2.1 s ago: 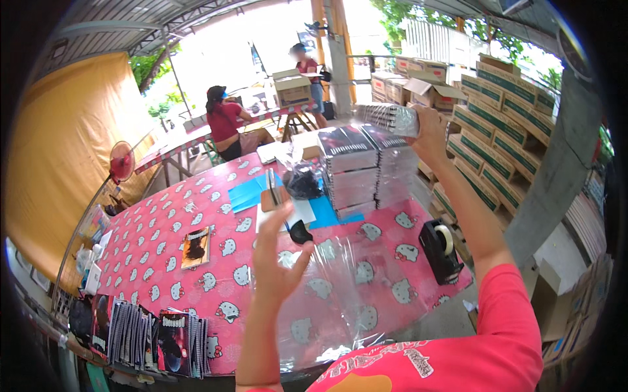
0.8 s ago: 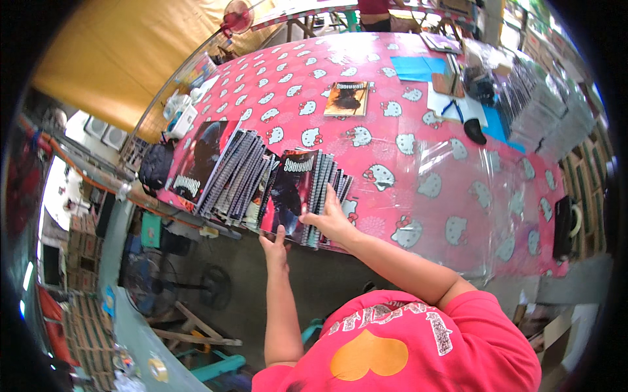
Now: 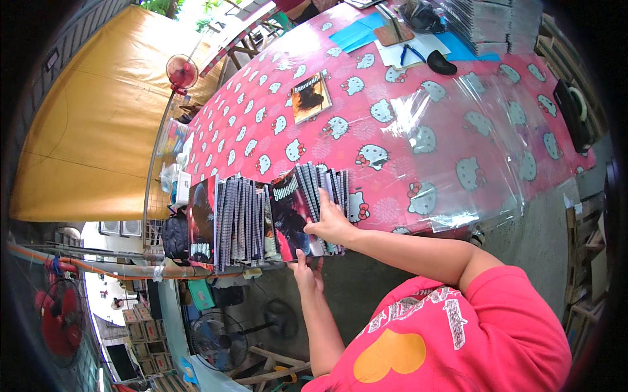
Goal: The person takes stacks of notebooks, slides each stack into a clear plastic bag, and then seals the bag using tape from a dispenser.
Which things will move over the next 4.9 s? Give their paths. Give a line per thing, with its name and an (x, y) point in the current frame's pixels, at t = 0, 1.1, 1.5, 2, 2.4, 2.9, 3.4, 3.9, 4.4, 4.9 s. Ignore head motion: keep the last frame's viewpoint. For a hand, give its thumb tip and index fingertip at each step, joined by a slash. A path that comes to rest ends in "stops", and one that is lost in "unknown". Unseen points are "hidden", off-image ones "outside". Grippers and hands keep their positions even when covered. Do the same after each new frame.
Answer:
stack of spiral notebooks: (299, 211) (304, 216) (317, 216) (358, 215) (449, 158) (460, 156) (453, 157) (451, 152) (448, 143) (454, 148)
notebook with orange cover: hidden hidden hidden hidden hidden hidden (333, 212) (408, 121) (414, 128) (427, 137)
notebook with samurai cover: hidden hidden hidden (318, 211) (318, 211) (318, 211) (312, 212) (402, 111) (310, 157) (401, 129)
left hand: (297, 250)/(292, 248) (292, 249)/(294, 248) (292, 258)/(293, 255) (345, 226)/(317, 211) (439, 182)/(401, 146) (385, 195)/(359, 176) (300, 224)/(284, 219) (381, 103)/(374, 94) (329, 187)/(299, 178) (408, 121)/(410, 105)
right hand: (306, 229)/(322, 189) (300, 204)/(318, 199) (329, 209)/(330, 205) (384, 201)/(378, 181) (479, 160)/(471, 111) (474, 173)/(466, 133) (472, 171)/(462, 133) (468, 166)/(466, 124) (469, 164)/(471, 122) (470, 167)/(472, 122)

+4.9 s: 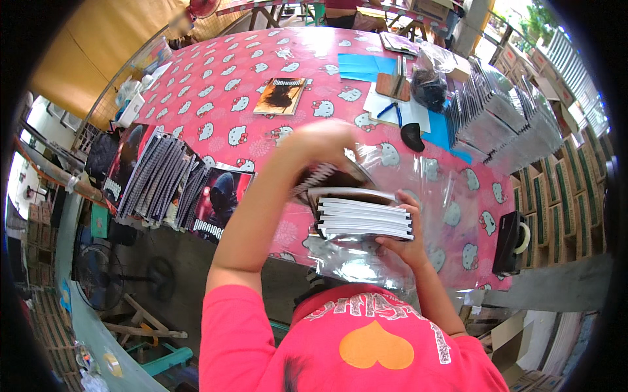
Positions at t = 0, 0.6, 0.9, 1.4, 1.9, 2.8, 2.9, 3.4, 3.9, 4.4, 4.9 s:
stack of spiral notebooks: (365, 220) (364, 219) (364, 226) (363, 208) (366, 220) (421, 227) (430, 211) (429, 235) (411, 240) (416, 237) (410, 215)
notebook with orange cover: (351, 194) (351, 197) (283, 164) (364, 188) hidden hidden hidden hidden hidden hidden hidden
notebook with samurai cover: (334, 173) (371, 192) (368, 208) hidden hidden hidden hidden hidden hidden hidden hidden
left hand: (341, 173)/(353, 159) (306, 206)/(308, 196) (264, 180)/(264, 173) (351, 239)/(326, 191) (350, 245)/(334, 209) (390, 225)/(385, 184) (392, 211)/(368, 165) (417, 258)/(398, 213) (402, 257)/(393, 228) (403, 254)/(398, 232) (406, 203)/(395, 206)
right hand: (375, 238)/(400, 204) (379, 241)/(396, 203) (379, 245)/(394, 208) (377, 234)/(386, 198) (377, 243)/(396, 200) (457, 230)/(446, 210) (456, 235)/(460, 201) (429, 263)/(435, 237) (454, 245)/(461, 226) (426, 262)/(448, 228) (464, 229)/(466, 228)

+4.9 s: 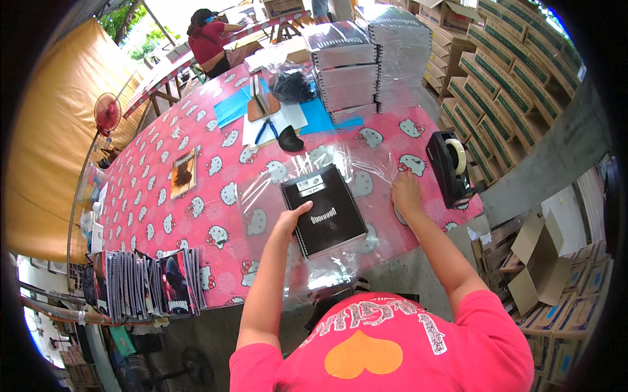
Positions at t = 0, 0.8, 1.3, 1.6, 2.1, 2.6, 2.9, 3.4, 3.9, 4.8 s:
clear plastic bag: (329, 216) (319, 221) (318, 219) (316, 215) (320, 219) (324, 224) (318, 218) stops
left hand: (310, 204)/(309, 211) (311, 211)/(278, 209) (325, 224)/(284, 209) (326, 225)/(286, 209) (323, 221)/(288, 206) (326, 223)/(293, 207) (313, 223)/(290, 207) (308, 207)/(298, 207) (286, 214)/(285, 212) (304, 229)/(307, 224)
right hand: (392, 187)/(396, 184) (318, 240)/(317, 232) (342, 156)/(350, 151) (316, 123)/(320, 120) (331, 175)/(341, 157) (380, 234)/(380, 236) (346, 215)/(357, 206) (337, 215)/(351, 204) unknown

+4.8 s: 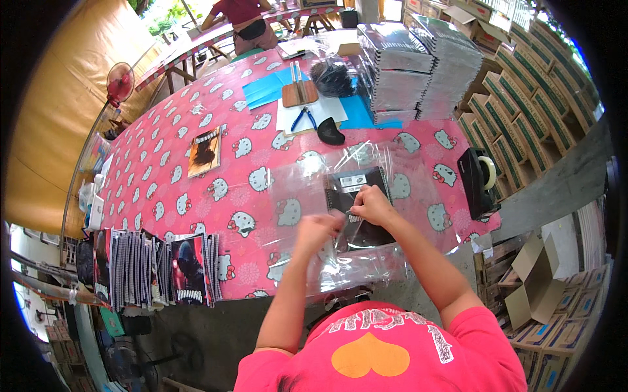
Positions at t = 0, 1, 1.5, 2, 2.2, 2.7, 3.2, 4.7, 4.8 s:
strip of clear tape: hidden hidden hidden hidden hidden (489, 192) (454, 228) hidden hidden
left hand: (341, 223)/(341, 219) (332, 217)/(329, 198) (340, 221)/(338, 195) (357, 221)/(354, 193) (362, 222)/(356, 189) (364, 220)/(361, 189) unknown
right hand: (353, 211)/(357, 208) (359, 213)/(358, 213) (371, 236)/(367, 189) (351, 234)/(352, 181) (358, 248)/(367, 194) (492, 192)/(498, 191) (458, 217)/(460, 214) (374, 215)/(375, 166) (373, 216)/(376, 166)

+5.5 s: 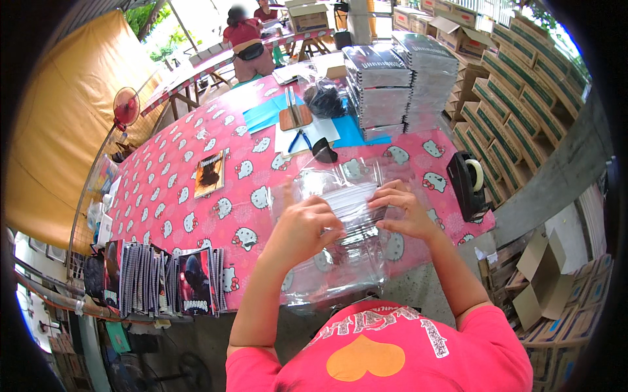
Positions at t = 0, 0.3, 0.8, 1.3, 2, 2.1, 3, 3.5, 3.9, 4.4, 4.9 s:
strip of clear tape: hidden hidden hidden hidden (485, 193) (476, 192) (357, 172) hidden hidden hidden hidden
left hand: (344, 233)/(337, 225) (335, 172)/(339, 158) (341, 239)/(341, 220) (334, 266)/(331, 219) (332, 268)/(353, 216) (329, 268)/(350, 216) (332, 266)/(352, 211) (333, 205)/(325, 179) (339, 226)/(329, 186) (335, 215)/(326, 205) (328, 194)/(325, 195)
right hand: (378, 227)/(373, 206) (375, 230)/(370, 210) (375, 238)/(354, 216) (388, 250)/(353, 229) (486, 196)/(489, 199) (479, 195)/(482, 199) (350, 211)/(370, 184) (385, 145)/(384, 134) (371, 187)/(354, 144) (350, 214)/(355, 206) (341, 189)/(348, 186)

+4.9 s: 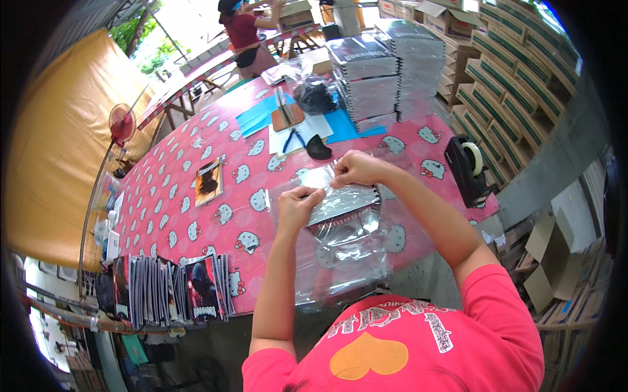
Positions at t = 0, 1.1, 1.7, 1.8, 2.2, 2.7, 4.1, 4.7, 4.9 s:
stack of spiral notebooks: (341, 208) (341, 208) (349, 206) (345, 204) (365, 193) (348, 207) (351, 207) (351, 207) (356, 206)
clear plastic bag: (341, 206) (341, 208) (348, 206) (345, 204) (365, 192) (348, 207) (355, 200) (352, 196) (355, 201)
left hand: (321, 193)/(318, 194) (320, 195)/(318, 198) (329, 194)/(317, 184) (333, 204)/(319, 189) (358, 209)/(321, 159) (339, 234)/(315, 201) (360, 170)/(349, 151) (328, 166)/(321, 154) (342, 186)/(334, 175)
right hand: (333, 186)/(340, 182) (409, 184)/(410, 190) (337, 199)/(337, 201) (349, 189)/(350, 183) (372, 256)/(367, 257) (370, 219)/(367, 179) (409, 206)/(410, 197) (388, 131)/(386, 131) (396, 203)/(391, 188)

